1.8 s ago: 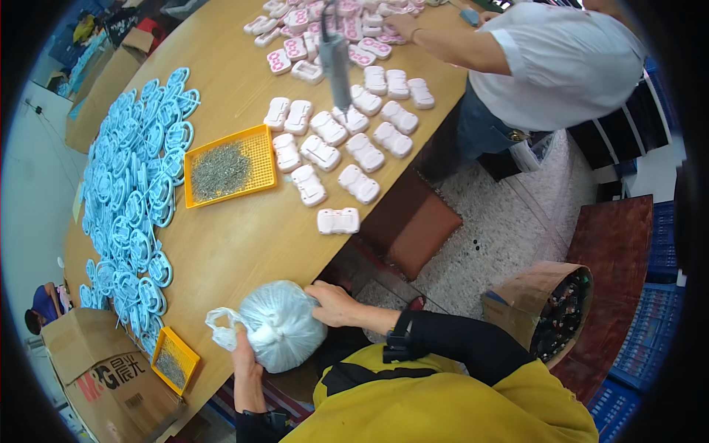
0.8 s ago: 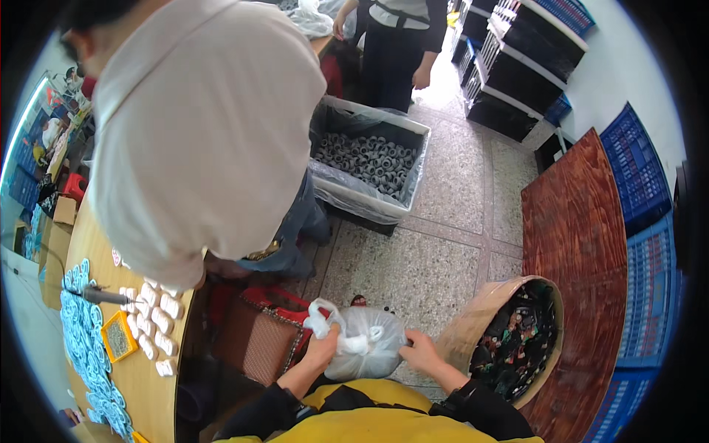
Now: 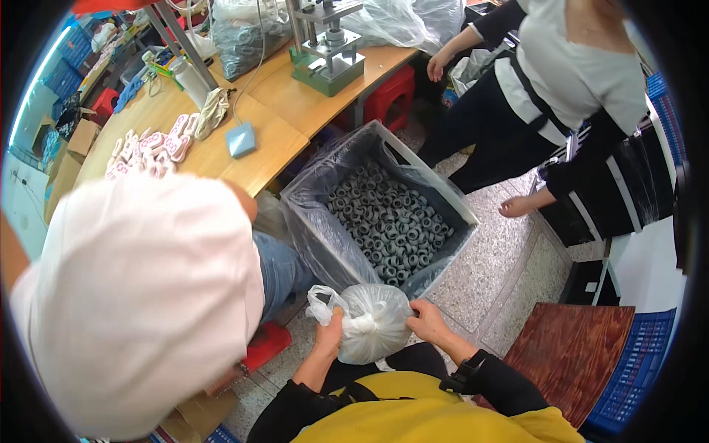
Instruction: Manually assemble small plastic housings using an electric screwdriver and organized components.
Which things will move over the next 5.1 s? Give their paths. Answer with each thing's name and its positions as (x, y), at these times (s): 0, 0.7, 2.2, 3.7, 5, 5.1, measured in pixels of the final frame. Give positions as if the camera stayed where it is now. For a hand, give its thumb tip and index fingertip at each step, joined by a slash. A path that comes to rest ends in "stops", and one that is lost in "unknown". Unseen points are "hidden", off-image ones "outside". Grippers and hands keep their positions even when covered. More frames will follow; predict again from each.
knotted white plastic bag of parts: (371, 322) (351, 194) hidden hidden hidden hidden
large yellow tray of screws: (93, 306) (93, 306) (93, 306) (93, 306) (103, 301) (104, 297)
left hand: (338, 305)/(335, 300) (321, 188)/(322, 193) (342, 405)/(331, 403) (120, 355)/(112, 350) (87, 308)/(84, 305) (87, 306)/(85, 303)
right hand: (406, 316)/(406, 309) (382, 183)/(378, 181) (402, 303)/(397, 296) (198, 351)/(209, 344) (186, 348)/(183, 336) (188, 352)/(185, 339)

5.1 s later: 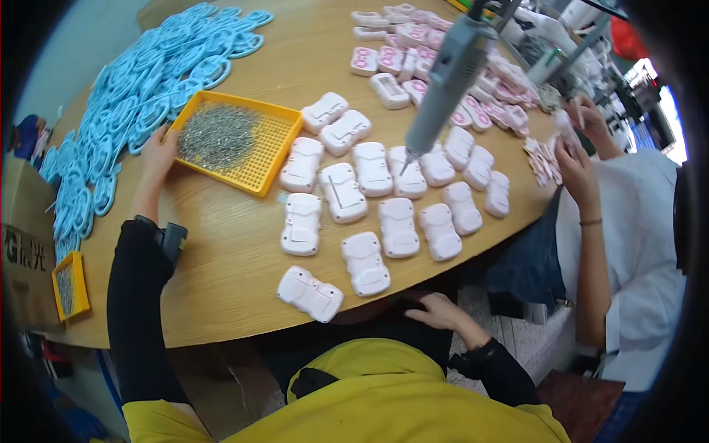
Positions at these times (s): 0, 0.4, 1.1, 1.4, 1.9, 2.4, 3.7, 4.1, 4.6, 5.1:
large yellow tray of screws: (234, 141) (238, 137) (194, 175) (194, 175) (194, 175) (192, 175) (257, 253) (268, 241) (254, 244) (248, 223)
pale pink plastic housing: (310, 293) (310, 293) (316, 285) (316, 247) (328, 161) (284, 148) stops
pale pink plastic housing: (366, 264) (366, 264) (366, 264) (368, 241) (374, 175) (369, 169) stops
pale pink plastic housing: (399, 227) (399, 227) (399, 227) (399, 227) (405, 177) stops
pale pink plastic housing: (440, 231) (440, 231) (438, 224) (438, 220) (431, 156) (427, 150) hidden hidden hidden hidden
pale pink plastic housing: (301, 224) (301, 224) (301, 224) (311, 194) (288, 122) (282, 108) stops
pale pink plastic housing: (343, 193) (343, 193) (343, 193) (343, 193) (327, 112) (319, 96) stops
pale pink plastic housing: (301, 164) (301, 164) (301, 164) (301, 164) (308, 86) (301, 74) stops
left hand: (176, 127)/(169, 122) (174, 142)/(177, 149) (379, 311)/(344, 250) (379, 271)/(356, 215) (341, 187)/(323, 137) (220, 199)/(206, 151) (169, 298)/(162, 256) (161, 289)/(157, 252) (139, 276)/(140, 244) (158, 273)/(153, 234)
right hand: (408, 313)/(404, 292) (426, 333)/(425, 313) unknown

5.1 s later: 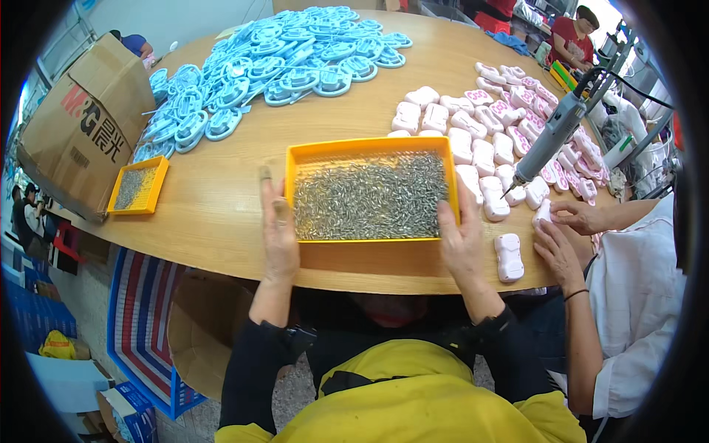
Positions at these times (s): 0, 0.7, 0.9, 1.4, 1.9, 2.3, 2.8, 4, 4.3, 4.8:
large yellow tray of screws: (371, 189) (389, 202) (338, 202) (366, 210) (360, 213) (354, 214) (353, 217) (351, 215) (363, 179) (374, 169)
left hand: (274, 197)/(270, 170) (288, 197)/(282, 175) (247, 204)/(257, 184) (348, 244)/(350, 190) (394, 284)/(410, 226) (412, 251)/(416, 190) (397, 247)/(397, 187) (301, 239)/(270, 183) (255, 197)/(273, 177) (267, 190)/(283, 173)
right hand: (443, 204)/(454, 173) (455, 207)/(462, 186) (401, 205)/(412, 182) (417, 221)/(432, 194) (429, 220)/(436, 197) (425, 219)/(431, 194) (426, 220)/(431, 194) (419, 211)/(421, 190) (430, 154)/(433, 130) (435, 152)/(442, 121)

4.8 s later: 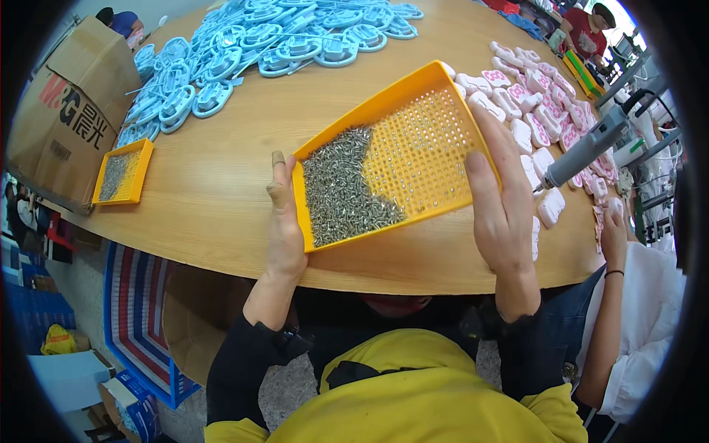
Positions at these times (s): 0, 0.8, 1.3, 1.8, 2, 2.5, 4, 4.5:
large yellow tray of screws: (388, 158) (397, 202) (413, 179) stops
grey electric screwdriver: (587, 146) (587, 146) (587, 146) (579, 141) (586, 147) (574, 151) (571, 208) (559, 222)
pale pink plastic housing: (499, 243) (499, 243) (499, 243) (475, 284) (417, 275) (412, 262) (441, 260) (445, 258)
left hand: (264, 185)/(282, 159) (298, 167)/(313, 144) (479, 278)/(519, 222) (479, 312)/(524, 251) (429, 308)/(458, 242) (418, 295)/(422, 226) (442, 290)/(445, 213) (445, 287)/(450, 211)
right hand: (469, 151)/(476, 113) (453, 251)/(489, 214) (537, 263)/(558, 238) (567, 161)/(568, 122) (583, 158)/(580, 127) (558, 146)/(539, 115) (622, 242)/(554, 161) (590, 243)/(512, 180)

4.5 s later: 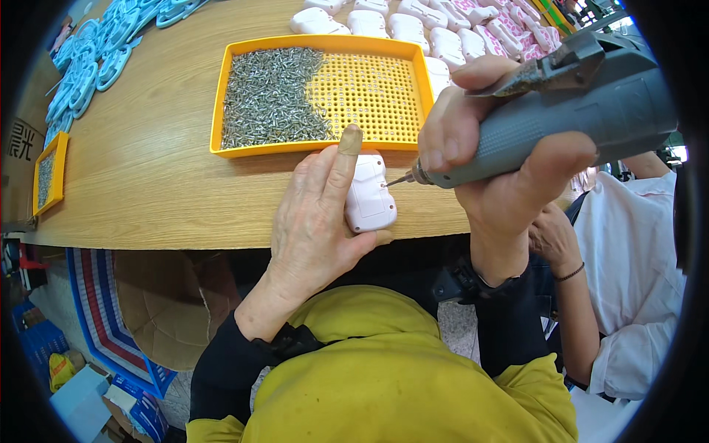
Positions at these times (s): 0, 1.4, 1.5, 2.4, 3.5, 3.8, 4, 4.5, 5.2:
grey electric screwdriver: (543, 120) (540, 66) (537, 72) (602, 111) (550, 131) (540, 118) (547, 126) (545, 127) (528, 113)
pale pink plastic housing: (369, 193) (184, 214) (173, 196) (170, 191) stops
pale pink plastic housing: (480, 169) (480, 169) hidden hidden (344, 203) (344, 206) (333, 203) (336, 195) (329, 194)
left hand: (375, 231)/(356, 124) (209, 242)/(133, 189) (194, 227)/(124, 176) (442, 241)/(466, 186) (363, 236)/(335, 124) (367, 240)/(344, 126) (360, 258)/(337, 171) (349, 262)/(374, 233) (342, 254)/(372, 227)
right hand: (612, 166)/(442, 59) (538, 50)/(465, 14) (536, 57)/(463, 19) unknown

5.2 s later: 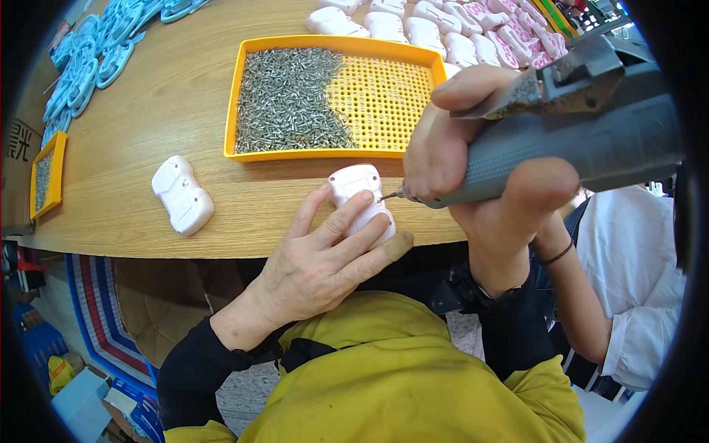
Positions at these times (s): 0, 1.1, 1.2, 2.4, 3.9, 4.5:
grey electric screwdriver: (554, 133) (605, 157) (602, 156) (616, 194) (591, 178) (602, 181)
pale pink plastic housing: (362, 204) (301, 209) (267, 212) (110, 175) stops
pale pink plastic housing: (491, 179) (491, 179) (491, 179) (490, 176) (179, 326) (128, 283)
left hand: (364, 261)/(397, 235) (353, 253)/(375, 231) (321, 253)/(342, 229) (504, 191)/(508, 162) (222, 282)/(219, 280) (238, 202)/(194, 143)
right hand: (607, 195)/(428, 64) (655, 196)/(584, 73) (653, 187)/(585, 76) (627, 183)/(610, 144) (555, 206)/(552, 163) (586, 173)/(559, 122)

